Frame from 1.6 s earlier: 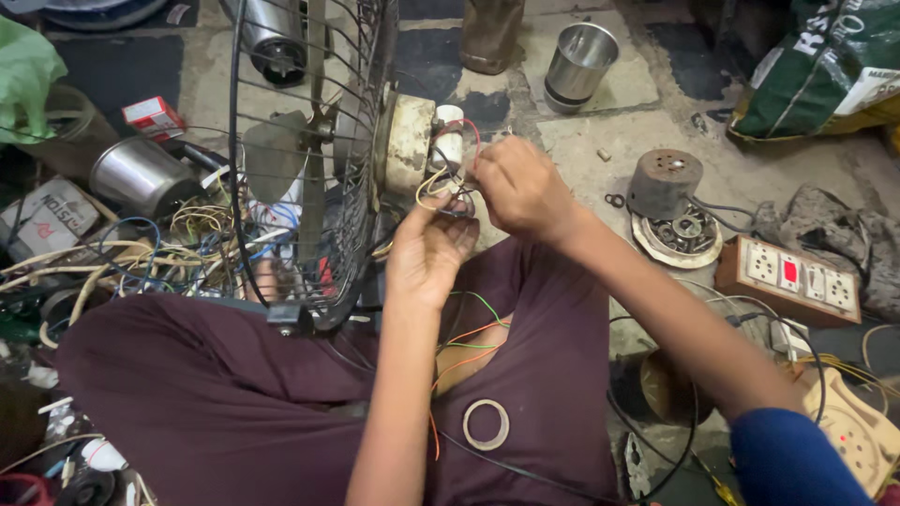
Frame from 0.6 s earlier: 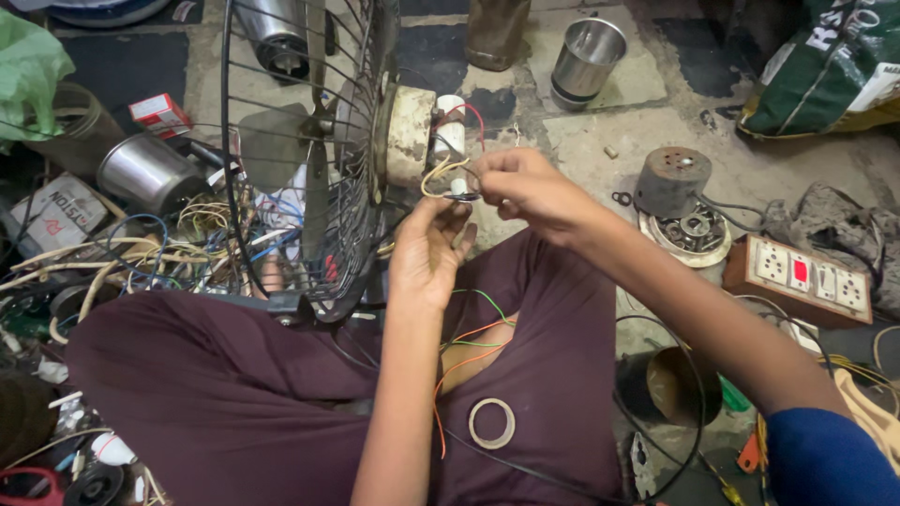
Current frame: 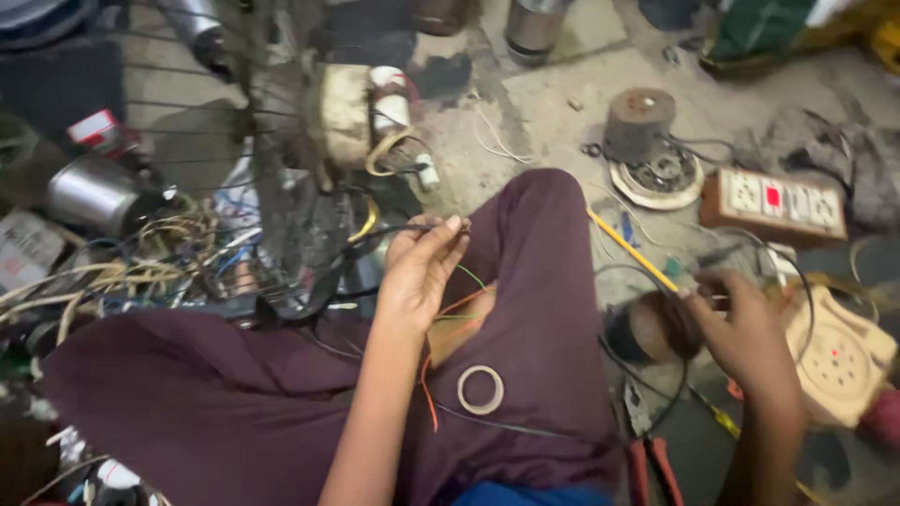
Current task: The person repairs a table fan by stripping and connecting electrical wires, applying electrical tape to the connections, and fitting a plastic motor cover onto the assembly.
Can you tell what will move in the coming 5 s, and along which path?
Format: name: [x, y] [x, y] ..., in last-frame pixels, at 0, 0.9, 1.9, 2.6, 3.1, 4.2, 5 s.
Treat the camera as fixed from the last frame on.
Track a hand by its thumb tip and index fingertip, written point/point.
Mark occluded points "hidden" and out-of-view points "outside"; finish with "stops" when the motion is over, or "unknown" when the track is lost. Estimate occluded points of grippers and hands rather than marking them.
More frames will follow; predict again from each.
black plastic motor cover: [651, 327] [663, 295] [518, 365] [526, 366] [701, 303] [625, 317] [581, 310]
black power cable: [527, 430] [535, 412] [636, 375] [636, 375] [498, 418] [519, 424] [519, 429]
left hand: [449, 224]/[436, 221] [460, 247]/[483, 259] [487, 363]/[483, 297] [473, 364]/[467, 316] [372, 382]/[372, 371] [300, 490]/[279, 469] [101, 477]/[100, 443]
right hand: [682, 287]/[699, 270] [636, 306]/[661, 287] [542, 361]/[522, 330] [550, 366]/[541, 328] [720, 302]/[715, 285] [658, 309]/[635, 288] [584, 307]/[580, 289]

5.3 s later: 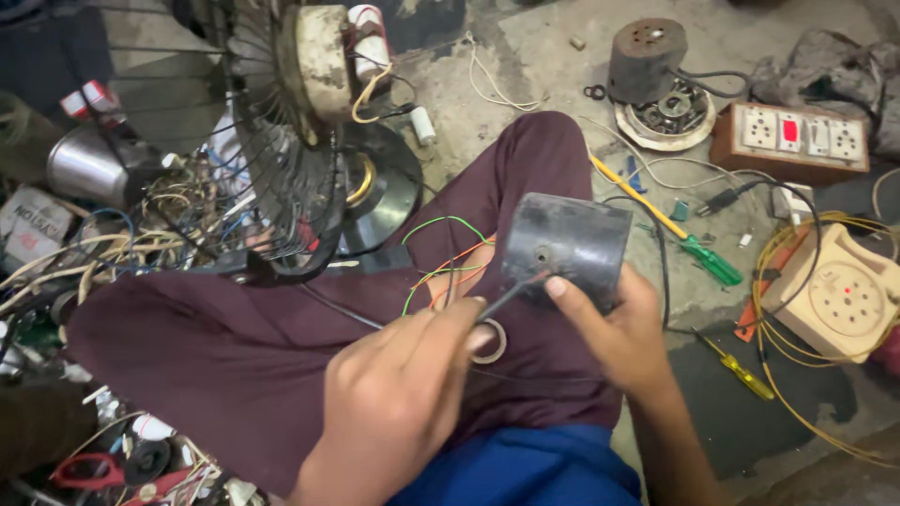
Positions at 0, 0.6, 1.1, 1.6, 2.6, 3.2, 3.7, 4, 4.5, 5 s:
black plastic motor cover: [567, 252] [566, 249] [555, 251] [551, 253] [565, 237] [545, 225] [526, 232] stops
black power cable: [527, 378] [533, 378] [540, 379] [541, 378] [527, 378] [518, 377] [515, 378] [513, 375] [511, 377] [503, 374]
left hand: [471, 339]/[463, 317] [473, 298]/[483, 255] [501, 297]/[499, 271] [514, 296]/[503, 274] [492, 292]/[493, 259] [461, 282]/[470, 254] [456, 276]/[453, 250] [452, 281]/[447, 254] [453, 283]/[441, 265] [449, 273]/[442, 269]
right hand: [557, 287]/[556, 262] [553, 289]/[555, 256] [544, 295]/[544, 262] [537, 296]/[537, 265] [521, 289]/[527, 270] [507, 277]/[510, 256] [496, 278]/[497, 257] [493, 279]/[490, 255] [488, 278]/[489, 255] [480, 280]/[482, 262]

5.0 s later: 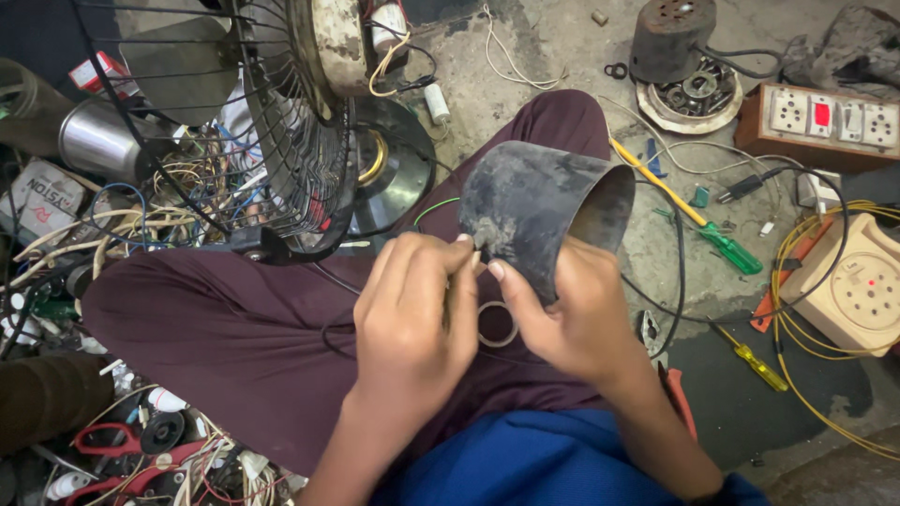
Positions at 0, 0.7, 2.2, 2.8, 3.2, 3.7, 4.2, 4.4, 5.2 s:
black plastic motor cover: [546, 214] [543, 199] [493, 203] [518, 204] [559, 207] [546, 242] [545, 249] [549, 241] [494, 270]
black power cable: [515, 360] [522, 376] [523, 385] [450, 311] [438, 335] [453, 324] [443, 328] [450, 323] [467, 316]
left hand: [468, 257]/[460, 253] [440, 245]/[449, 223] [426, 293]/[417, 284] [471, 304]/[447, 271] [461, 338]/[443, 308] [471, 325]/[443, 299] [472, 320]/[444, 307] [468, 319]/[441, 295] [468, 309]/[439, 305]
right hand: [498, 265]/[501, 246] [504, 230]/[506, 208] [486, 259]/[481, 238] [506, 264]/[508, 235] [542, 260]/[551, 234] [532, 305]/[541, 264] [531, 312]/[534, 278] [531, 303]/[533, 271] [513, 313]/[498, 280]

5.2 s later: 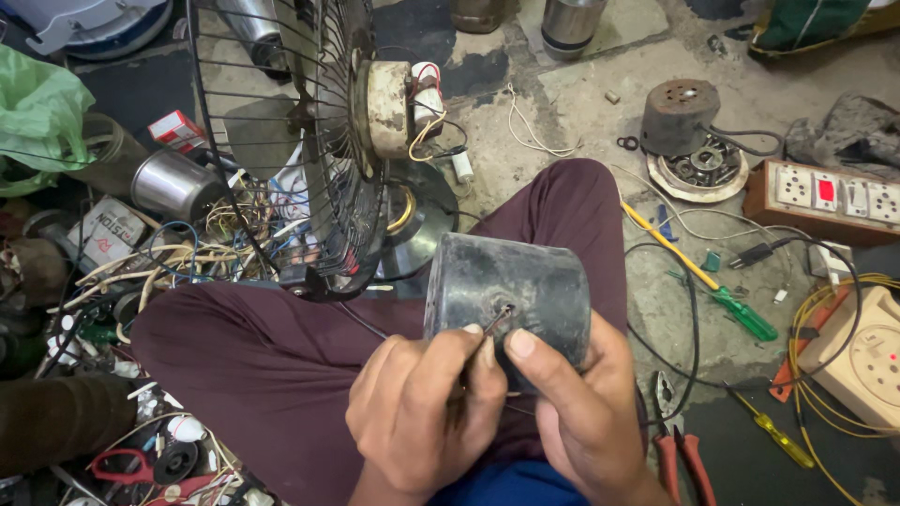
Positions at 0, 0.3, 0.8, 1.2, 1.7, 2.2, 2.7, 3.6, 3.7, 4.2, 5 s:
black plastic motor cover: [508, 304] [519, 294] [529, 282] [551, 283] [537, 279] [517, 277] [528, 269] [520, 243] [508, 246] [505, 193] [490, 210]
black power cable: [485, 337] [485, 336] [475, 332] [461, 346] [460, 345] [448, 316] [452, 310] [426, 289] [424, 284] [410, 268] [422, 264]
left hand: [486, 333]/[463, 325] [476, 329]/[459, 325] [469, 323]/[444, 316] [476, 332]/[464, 317] [470, 336]/[458, 323] [451, 317]/[449, 295] [448, 320]/[436, 320] [401, 326]/[414, 300] [406, 313]/[416, 286] [399, 285]/[415, 290] [418, 278]/[423, 279]
right hand: [524, 342]/[511, 313] [516, 337]/[514, 313] [508, 336]/[513, 307] [516, 335]/[526, 310] [508, 337]/[510, 318] [487, 313]/[486, 290] [482, 312]/[488, 301] [455, 306]/[482, 322] [452, 304]/[462, 305] [453, 265]/[475, 261] [456, 282]/[472, 277]

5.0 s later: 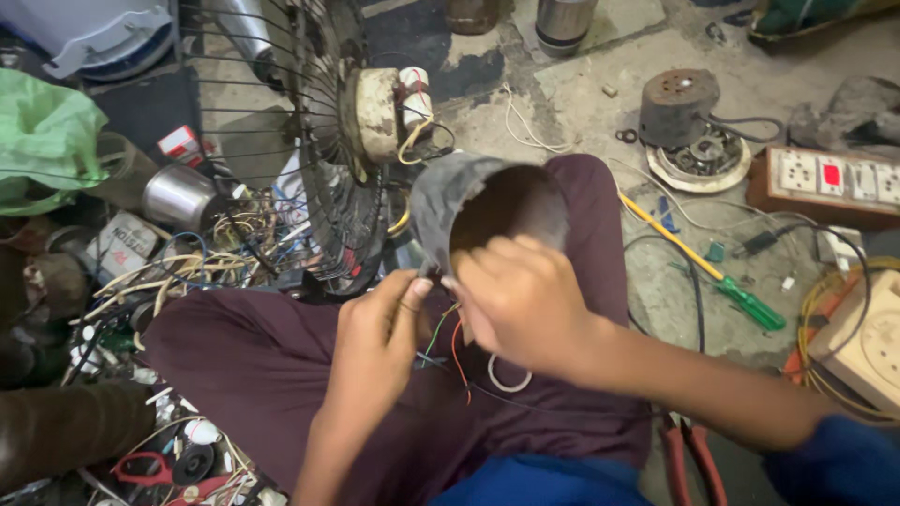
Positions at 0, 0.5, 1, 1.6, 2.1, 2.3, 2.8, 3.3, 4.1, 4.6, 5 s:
black plastic motor cover: [489, 218] [554, 261] [580, 239] [564, 243] [523, 271] [539, 249] [577, 271] [618, 240] [614, 133] [616, 140] [632, 125]
black power cable: [426, 271] [490, 299] [482, 291] [493, 284] [476, 298] [490, 277] [512, 321] [575, 322] [728, 73] [758, 171] [552, 195]
left hand: [421, 285]/[427, 286] [483, 306]/[481, 312] [457, 321]/[459, 325] [483, 293]/[485, 301] [469, 292]/[472, 309] [483, 282]/[487, 298] [566, 234]/[581, 219] [593, 214]/[597, 169] [570, 96]/[604, 68] [590, 116]/[616, 76] [609, 91]/[629, 50]
right hand: [458, 288]/[472, 282] [513, 316]/[531, 319] [529, 287]/[554, 292] [524, 292]/[543, 292] [546, 281]/[544, 282] [555, 304]/[539, 273] [583, 312]/[570, 283] [714, 233]/[692, 221] [896, 32]/[872, 32] [650, 199]/[630, 156] [610, 155]/[611, 128]

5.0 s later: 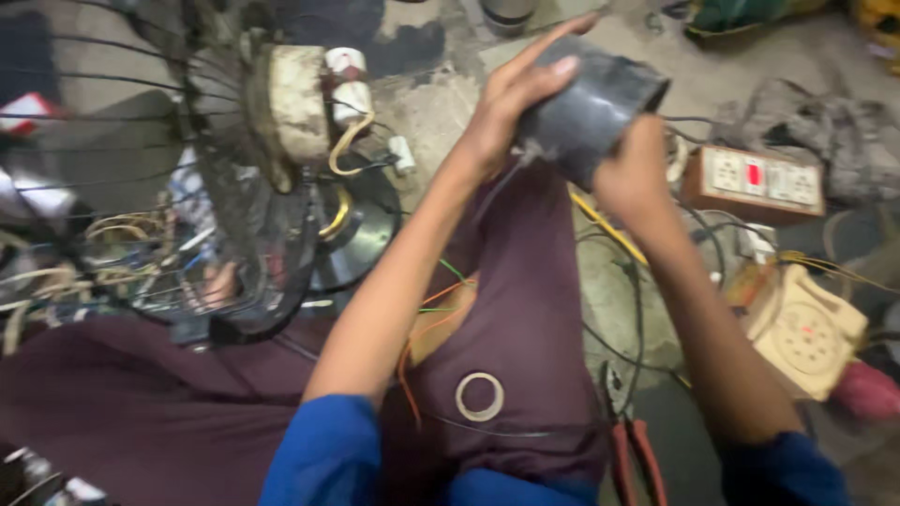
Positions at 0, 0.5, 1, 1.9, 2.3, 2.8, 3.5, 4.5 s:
black plastic motor cover: [588, 110] [558, 84] [553, 114] [491, 143] [478, 93] [433, 98] [404, 86] [484, 80]
black power cable: [499, 186] [621, 70] [599, 91] [570, 246] [410, 188] [331, 189] [352, 218] [386, 285]
left hand: [565, 69]/[586, 18] [528, 54]/[545, 7] [507, 68]/[545, 25] [448, 106]/[467, 124] [419, 256]/[376, 202] [266, 274]/[293, 242] [402, 311]/[386, 254] [412, 279]/[408, 221]
right hand: [562, 141]/[563, 110] [607, 65]/[615, 66] [625, 80]/[629, 73] [509, 208]/[520, 90] [495, 158]/[503, 24] [445, 161]/[420, 20] [419, 143]/outside [497, 125]/[507, 3]

